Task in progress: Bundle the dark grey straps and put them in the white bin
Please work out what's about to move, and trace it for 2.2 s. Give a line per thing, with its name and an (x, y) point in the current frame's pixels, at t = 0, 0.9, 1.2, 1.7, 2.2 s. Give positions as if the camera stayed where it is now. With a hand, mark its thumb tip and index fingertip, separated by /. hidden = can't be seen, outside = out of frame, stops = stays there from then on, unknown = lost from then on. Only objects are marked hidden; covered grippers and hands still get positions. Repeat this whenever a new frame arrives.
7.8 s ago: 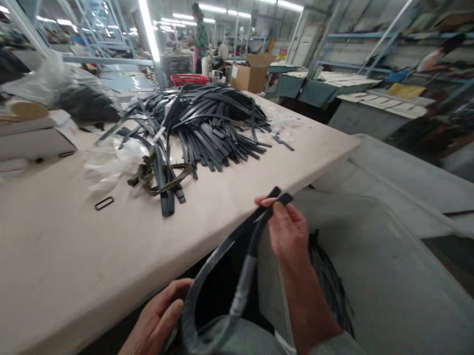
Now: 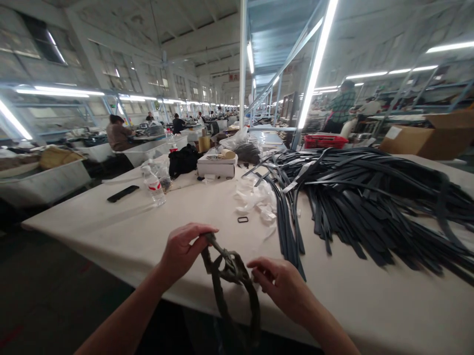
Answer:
olive green fabric strip: (233, 281) (121, 327) (122, 321) (131, 323) (124, 323)
left hand: (208, 234)/(217, 232) (117, 261)/(136, 254) (102, 275)/(107, 263) (121, 308)/(141, 316) (81, 298)/(85, 333)
right hand: (253, 271)/(246, 270) (117, 330)/(114, 332) (122, 279)/(130, 302) (130, 288)/(146, 305) (134, 309)/(162, 309)

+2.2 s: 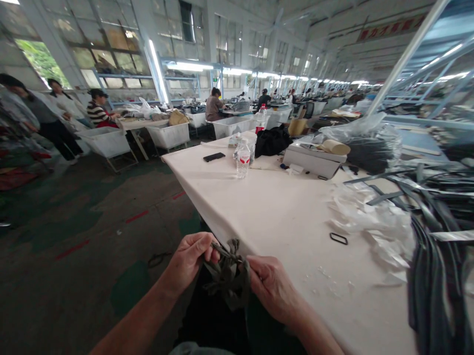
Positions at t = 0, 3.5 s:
olive green fabric strip: (231, 274) (224, 255)
left hand: (211, 235)/(207, 260) (215, 253)/(218, 255)
right hand: (237, 267)/(255, 283) (223, 264)/(226, 251)

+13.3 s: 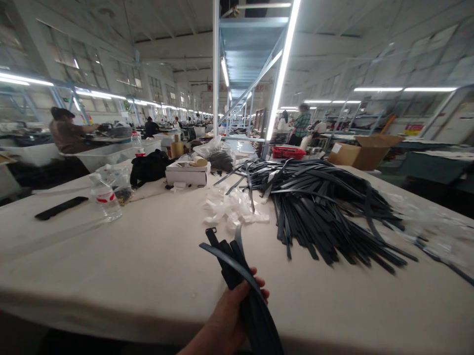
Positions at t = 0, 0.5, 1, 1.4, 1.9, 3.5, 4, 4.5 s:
bunch of dark grey straps: (248, 296) (243, 316) (245, 319) (261, 325) (249, 325) (250, 312) (270, 310) (290, 309)
dark grey strap: (244, 274) (280, 287) (322, 303) (285, 287) (368, 308) hidden hidden hidden
left hand: (250, 278)/(251, 274) (249, 286)/(251, 307) (260, 303)/(260, 316) (280, 344)/outside (259, 303)/(261, 312) (264, 318)/(267, 336) unknown

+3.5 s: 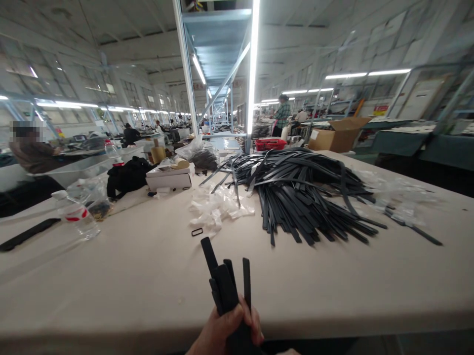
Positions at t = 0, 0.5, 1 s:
bunch of dark grey straps: (231, 306) (251, 300) (270, 295)

